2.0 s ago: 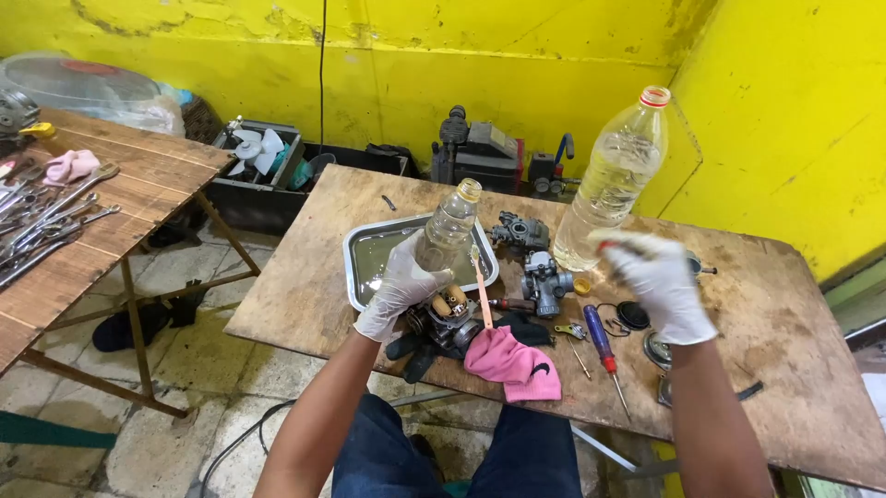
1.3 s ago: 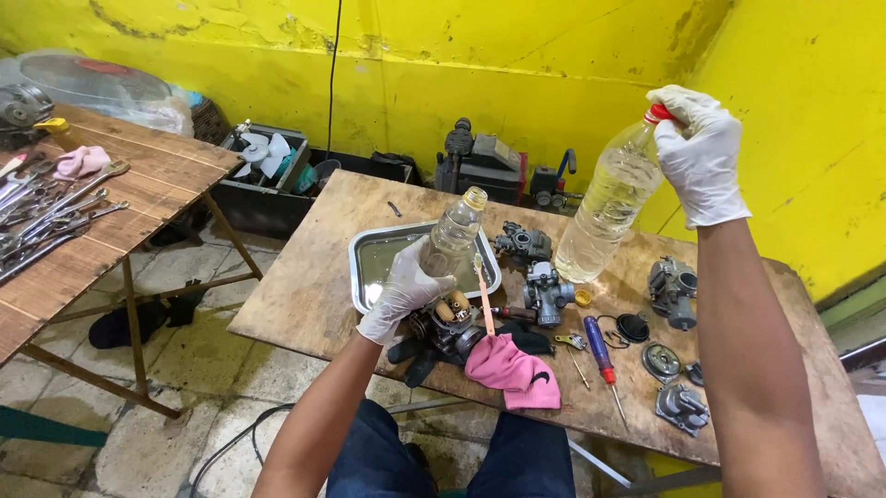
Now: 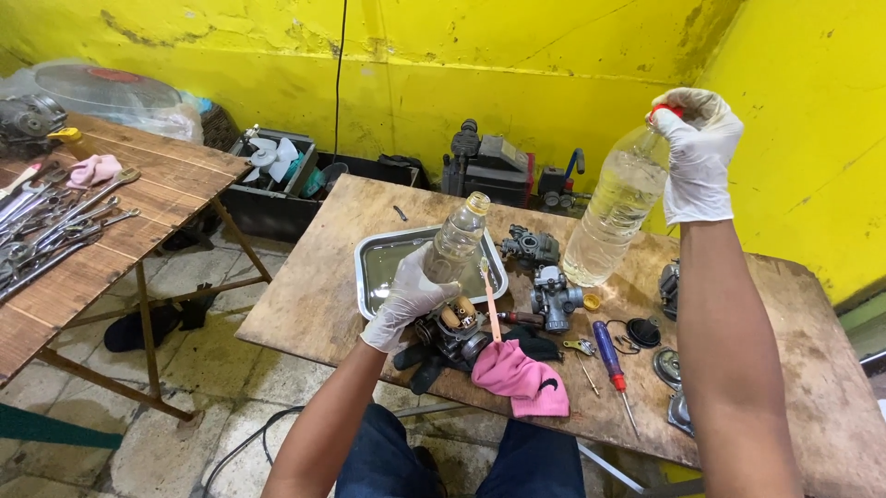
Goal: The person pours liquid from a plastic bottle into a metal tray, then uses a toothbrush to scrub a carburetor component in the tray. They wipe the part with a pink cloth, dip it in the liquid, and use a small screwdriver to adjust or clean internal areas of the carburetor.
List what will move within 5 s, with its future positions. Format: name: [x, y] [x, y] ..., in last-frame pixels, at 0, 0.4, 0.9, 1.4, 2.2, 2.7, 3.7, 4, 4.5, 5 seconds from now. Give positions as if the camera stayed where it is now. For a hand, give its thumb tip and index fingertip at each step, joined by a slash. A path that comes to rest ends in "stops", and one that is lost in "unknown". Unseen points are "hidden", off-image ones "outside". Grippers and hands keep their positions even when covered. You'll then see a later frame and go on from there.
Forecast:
yellow bottle cap: [591, 302] [591, 302] [591, 302] [591, 302] [591, 302] [561, 271] [490, 197] [474, 197] [492, 209] hidden
right hand: [651, 110]/[665, 99] [660, 116]/[648, 95] [661, 108]/[660, 102] [664, 107]/[670, 102] [603, 268]/[601, 264] [589, 305]/[590, 304] [479, 203]/[494, 185] [465, 207]/[461, 180] [488, 217]/[484, 204] [507, 192]/[530, 208]

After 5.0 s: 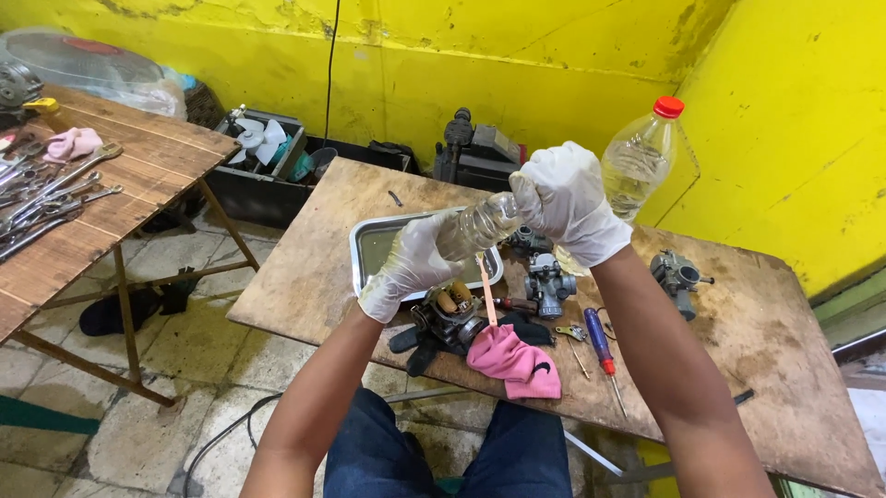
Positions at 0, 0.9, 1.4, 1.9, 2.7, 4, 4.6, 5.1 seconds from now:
small clear plastic bottle: [473, 228] [469, 229] [464, 227] [476, 203] [527, 238] [535, 251] [562, 321] [566, 311]
yellow bottle cap: hidden hidden hidden [523, 173] [555, 201] [576, 241] [620, 319] [628, 304]
dark grey carburetor: [526, 243] [526, 243] [526, 243] [526, 243] [526, 243] [526, 243] [541, 222] [547, 224]
left hand: [476, 264]/[472, 229] [467, 255]/[462, 222] [457, 253]/[453, 218] [467, 238]/[452, 195] [443, 285]/[423, 243] [503, 227]/[509, 211] [525, 239]/[533, 229] [528, 243]/[530, 237]
right hand: [514, 176]/[536, 193] [506, 186]/[527, 199] [501, 193]/[526, 204] [496, 172]/[502, 174] [536, 204]/[550, 201] [552, 231]/[561, 228] [586, 300]/[598, 297] [592, 288]/[602, 284]

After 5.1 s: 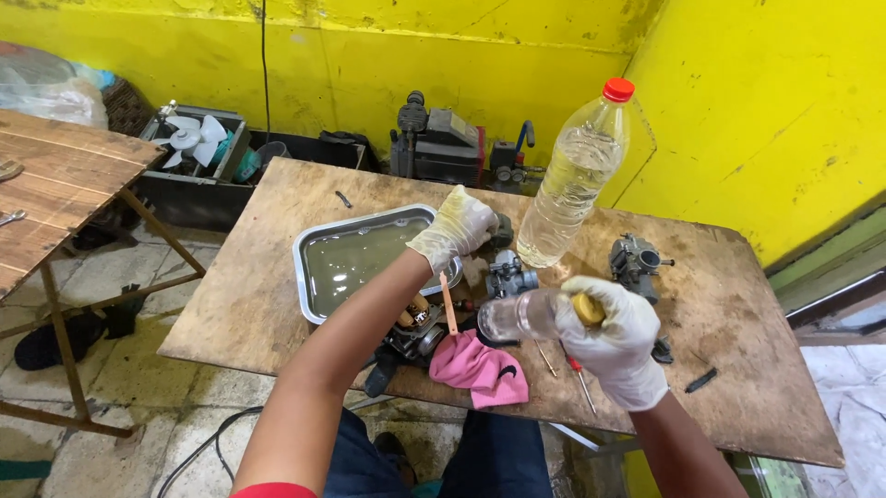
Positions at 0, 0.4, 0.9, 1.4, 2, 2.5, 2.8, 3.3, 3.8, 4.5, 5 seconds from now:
small clear plastic bottle: [526, 317] [510, 243] [483, 233] [468, 239] [477, 241] [479, 228] stops
yellow bottle cap: [587, 308] [563, 238] [507, 207] [468, 200] [486, 195] [489, 185] stops
dark grey carburetor: [496, 230] [485, 220] [474, 214] hidden hidden [466, 207] [463, 207] [500, 210] [500, 197] [494, 192] [502, 205]
left hand: [487, 237]/[488, 231] [471, 213]/[470, 206] [467, 211]/[468, 207] [462, 205]/[463, 204] [463, 202]/[467, 199] [461, 202]/[467, 197] [457, 201]/[464, 197] [466, 191]/[474, 192] [474, 190]/[478, 185] [470, 178]/[474, 179] [480, 200]/[487, 195]
right hand: [549, 293]/[559, 290] [538, 225]/[546, 223] [487, 204]/[499, 201] [457, 203]/[473, 195] [473, 201]/[482, 185] [492, 201]/[502, 172] [531, 236]/[533, 206] [597, 277]/[599, 249] [610, 292]/[618, 264] [616, 302]/[623, 275] [604, 304]/[609, 277]

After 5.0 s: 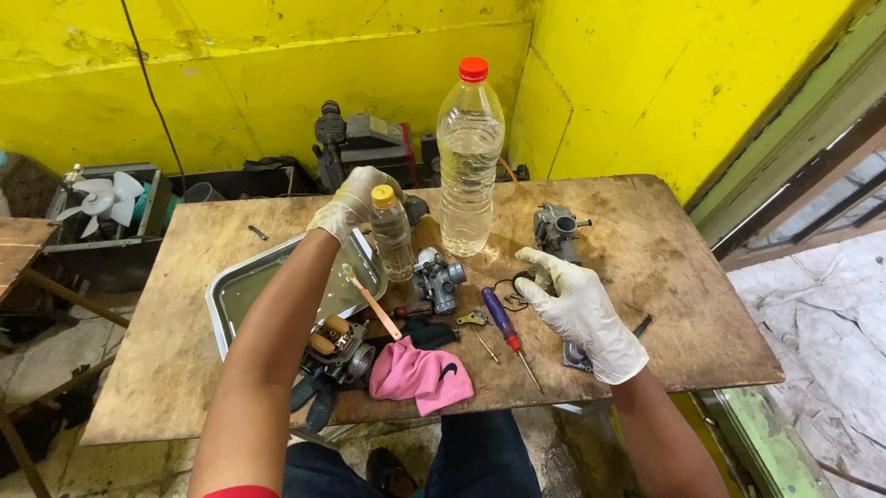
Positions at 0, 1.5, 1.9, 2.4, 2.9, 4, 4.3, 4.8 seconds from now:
dark grey carburetor: [408, 209] [411, 224] [412, 229] stops
left hand: [394, 206]/[401, 199] [377, 224]/[376, 218] [383, 228]/[385, 223] [378, 231]/[383, 211] [332, 249]/[339, 223] [306, 347]/[306, 336] [286, 362]/[292, 358] [302, 366]/[300, 356]
right hand: [522, 288]/[523, 258] [504, 297]/[503, 268] [503, 298]/[500, 270] [490, 308]/[488, 281] [440, 345]/[436, 317] [436, 359]/[424, 344] [500, 343]/[485, 320] [543, 307]/[534, 296]

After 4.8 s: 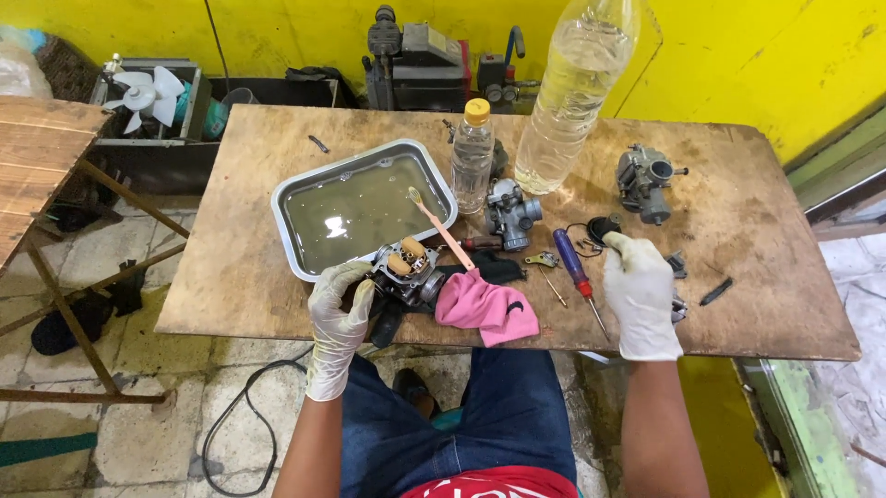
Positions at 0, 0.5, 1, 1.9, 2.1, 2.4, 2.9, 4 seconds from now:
carburetor with tan floats: [408, 271] [408, 271] [408, 271] [408, 271] [408, 271] [408, 271] [396, 272] [372, 289]
left hand: [373, 278]/[370, 269] [373, 278]/[369, 271] [373, 277]/[370, 271] [375, 277]/[370, 272] [373, 277]/[370, 271] [387, 283]/[369, 271] [377, 281]/[364, 283] [341, 293]/[339, 296]
right hand: [615, 250]/[608, 239] [562, 307]/[563, 293] [566, 297]/[571, 277] [582, 280]/[581, 257] [536, 289]/[531, 269] [478, 305]/[489, 257] [412, 295]/[422, 257] [619, 323]/[618, 304]

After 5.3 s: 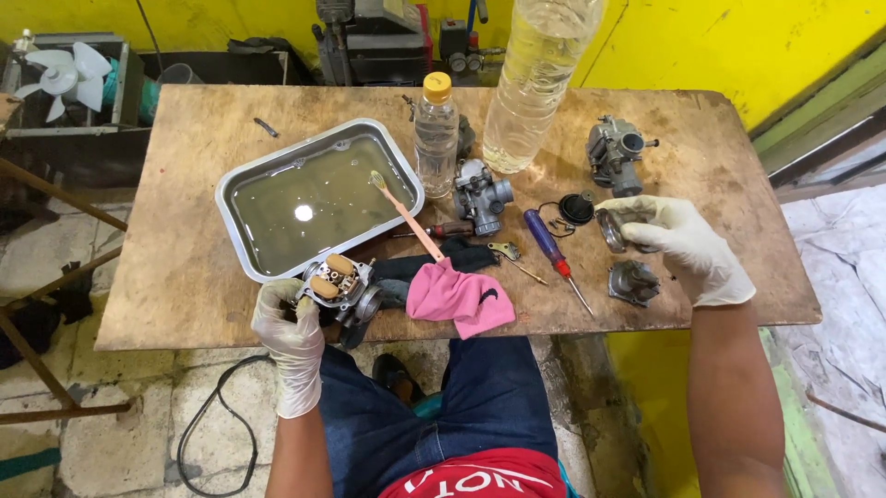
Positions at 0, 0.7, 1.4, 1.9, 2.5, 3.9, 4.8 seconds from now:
black rubber diaphragm: [576, 209] [576, 209] [576, 209] [573, 211] [626, 217] [586, 213] [586, 213]
blue and red screwdriver: [552, 252] [552, 252] [552, 252] [552, 252] [552, 252] [547, 253] [601, 219]
right hand: [620, 229]/[600, 210] [604, 239]/[618, 212] [626, 218]/[631, 203] [585, 221]/[592, 210] [638, 218]/[649, 202] [564, 262]/[582, 257] [609, 238]/[625, 226]

